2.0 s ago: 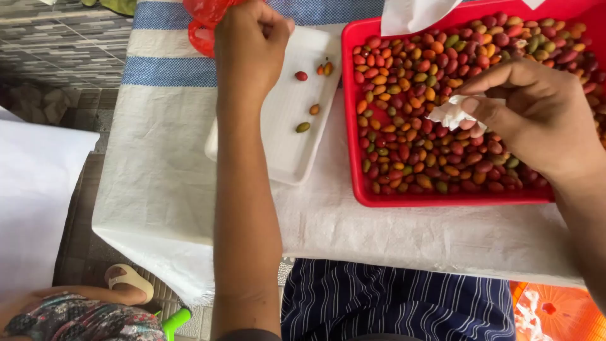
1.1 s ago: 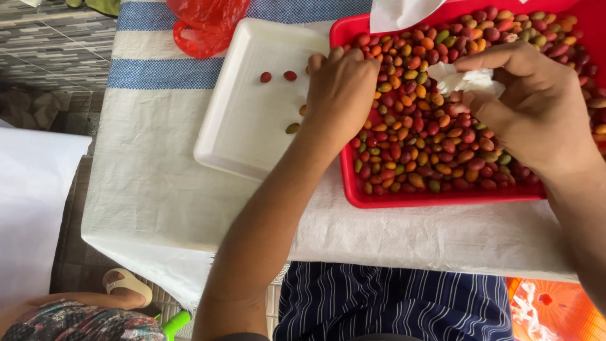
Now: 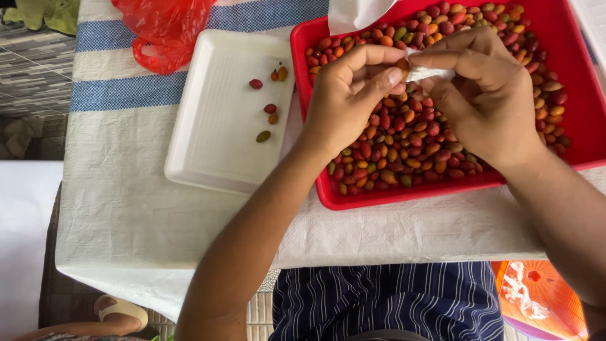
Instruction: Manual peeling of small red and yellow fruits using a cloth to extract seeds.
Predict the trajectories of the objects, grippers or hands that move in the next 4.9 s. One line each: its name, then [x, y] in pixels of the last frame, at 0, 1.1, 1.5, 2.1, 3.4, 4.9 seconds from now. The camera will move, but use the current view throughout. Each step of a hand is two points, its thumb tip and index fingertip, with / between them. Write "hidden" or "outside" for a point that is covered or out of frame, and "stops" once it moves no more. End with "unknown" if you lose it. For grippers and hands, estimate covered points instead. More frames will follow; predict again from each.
crumpled white tissue: [426, 71] [434, 72] [433, 75] [433, 71] [433, 93] [434, 100]
small orange fruit: [401, 68] [415, 81] [415, 85] [416, 80] [423, 82] [428, 86]
left hand: [399, 73]/[405, 56] [416, 89]/[419, 67] [414, 89]/[418, 62] [417, 92]/[415, 69] [421, 91]/[424, 72] [429, 100]/[428, 79]
right hand: [422, 81]/[416, 58] [427, 72]/[425, 67] [423, 77]/[424, 67] [427, 72]/[428, 65] [432, 71]/[433, 68] [433, 74]/[434, 70]

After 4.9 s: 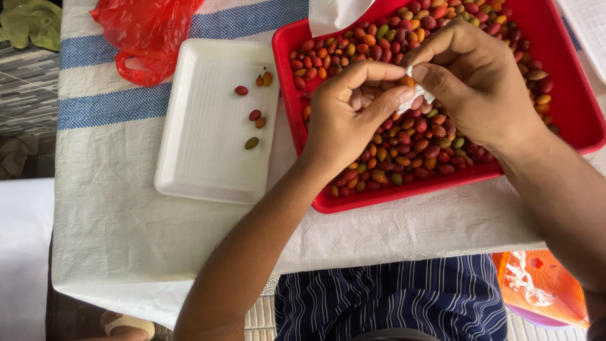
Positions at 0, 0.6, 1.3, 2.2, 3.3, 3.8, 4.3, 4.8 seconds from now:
small orange fruit: [406, 82] [399, 78] [398, 78] [401, 72] [395, 79] [401, 72] [405, 80] [403, 78]
left hand: [409, 96]/[407, 76] [403, 94]/[400, 65] [404, 95]/[393, 79] [394, 84]/[398, 64] [398, 91]/[388, 60] [392, 82]/[398, 59] [396, 87]/[404, 65] [393, 84]/[404, 62]

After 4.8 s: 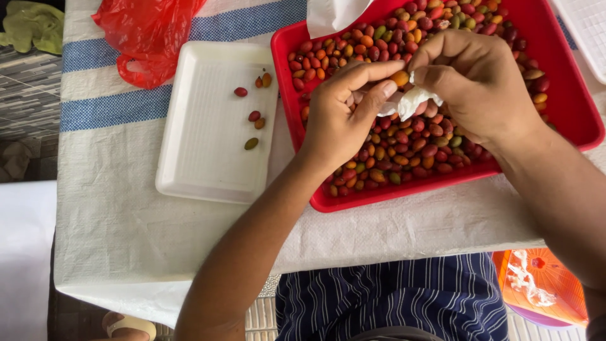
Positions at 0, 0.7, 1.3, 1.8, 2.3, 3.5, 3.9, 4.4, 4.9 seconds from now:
crumpled white tissue: [410, 100] [406, 97] [405, 95] [404, 91] [406, 94] [415, 60] [403, 58] [395, 73] [396, 69]
small orange fruit: [400, 79] [393, 76] [394, 80] [392, 75] [393, 72] [253, 75] stops
left hand: [390, 84]/[400, 63] [395, 90]/[395, 63] [398, 91]/[395, 69] [394, 89]/[390, 65] [392, 83]/[392, 66] [317, 93]/[318, 107] [314, 93]/[318, 112] [389, 85]/[386, 75] [401, 102]/[389, 91]
right hand: [414, 70]/[410, 71] [408, 68]/[404, 72] [403, 72]/[404, 70] [407, 74]/[405, 66] [414, 71]/[413, 63] [417, 66]/[446, 38] [406, 70]/[437, 58] [396, 83]/[402, 65] [404, 80]/[413, 73]

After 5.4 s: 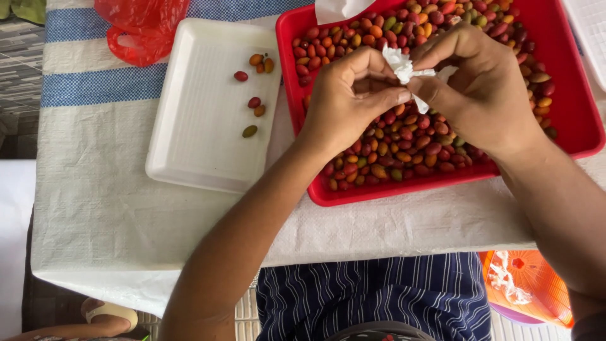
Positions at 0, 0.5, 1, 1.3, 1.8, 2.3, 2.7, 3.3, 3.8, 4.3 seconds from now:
crumpled white tissue: [404, 69] [403, 71] [404, 70] [422, 68] [413, 77] [419, 82] [421, 84] [420, 87] [426, 90] [416, 91]
small yellow-green fruit: [405, 86] [405, 86] [405, 87] [412, 85] [398, 67] [407, 82] [408, 83] [408, 80] [412, 80] [397, 67]
left hand: [411, 97]/[399, 82] [408, 91]/[393, 60] [407, 92]/[395, 58] [408, 92]/[407, 54] [397, 75]/[396, 65] [407, 86]/[405, 80] [419, 91]/[409, 83] [411, 84]/[406, 73] [413, 84]/[411, 73] [400, 75]/[397, 54]
right hand: [410, 81]/[419, 67] [409, 79]/[419, 67] [409, 78]/[418, 64] [423, 66]/[439, 50] [420, 65]/[410, 52] [413, 77]/[419, 67] [414, 74]/[423, 68] [414, 76]/[423, 66] [419, 74]/[430, 64] [409, 78]/[410, 69]

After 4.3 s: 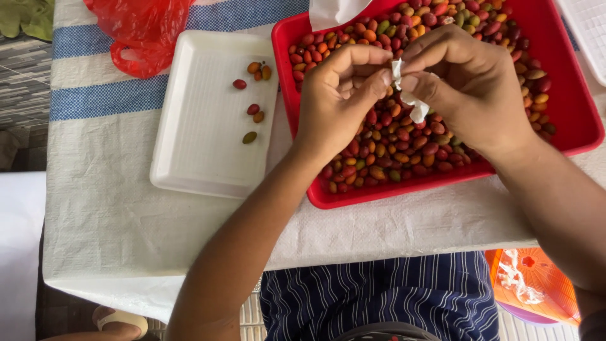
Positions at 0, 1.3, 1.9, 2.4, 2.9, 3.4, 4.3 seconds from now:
crumpled white tissue: [409, 93] [416, 82] [416, 98] [420, 93] [419, 87] [418, 90] [430, 100]
small yellow-green fruit: [389, 70] [397, 70] [389, 71] [392, 79] [394, 66] [399, 71] [405, 81]
left hand: [392, 79]/[389, 58] [390, 77]/[393, 65] [389, 73]/[387, 65] [408, 95]/[399, 71] [394, 77]/[394, 50] [401, 84]/[400, 60] [403, 84]/[398, 80]
right hand: [401, 81]/[402, 72] [409, 68]/[408, 48] [401, 83]/[397, 71] [408, 73]/[406, 68] [409, 67]/[411, 51] [408, 68]/[411, 61] [419, 72]/[416, 67]

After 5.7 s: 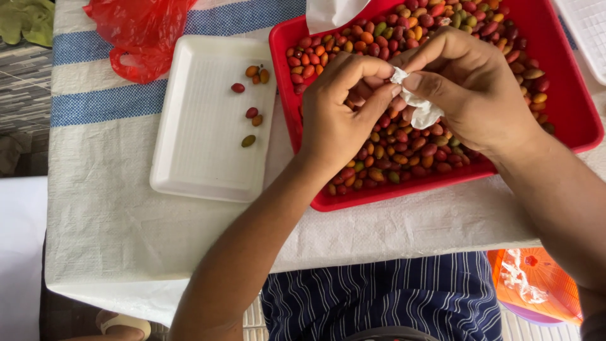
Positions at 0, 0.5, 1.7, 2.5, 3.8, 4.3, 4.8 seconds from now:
crumpled white tissue: [419, 104] [428, 100] [420, 100] [413, 112] [413, 81] [404, 85] [404, 64]
small yellow-green fruit: [393, 82] [403, 84] [395, 77] [389, 71] hidden [220, 91] [220, 91]
left hand: [394, 84]/[389, 79] [409, 97]/[395, 81] [391, 83]/[392, 82] [384, 76]/[388, 75] [213, 92]/[203, 77] [401, 107]/[373, 92] [375, 84]/[361, 83]
right hand: [406, 79]/[405, 75] [412, 72]/[412, 67] [402, 72]/[401, 72] [394, 93]/[393, 86] [412, 82]/[406, 52] [405, 81]/[414, 54] [425, 53]/[430, 39]

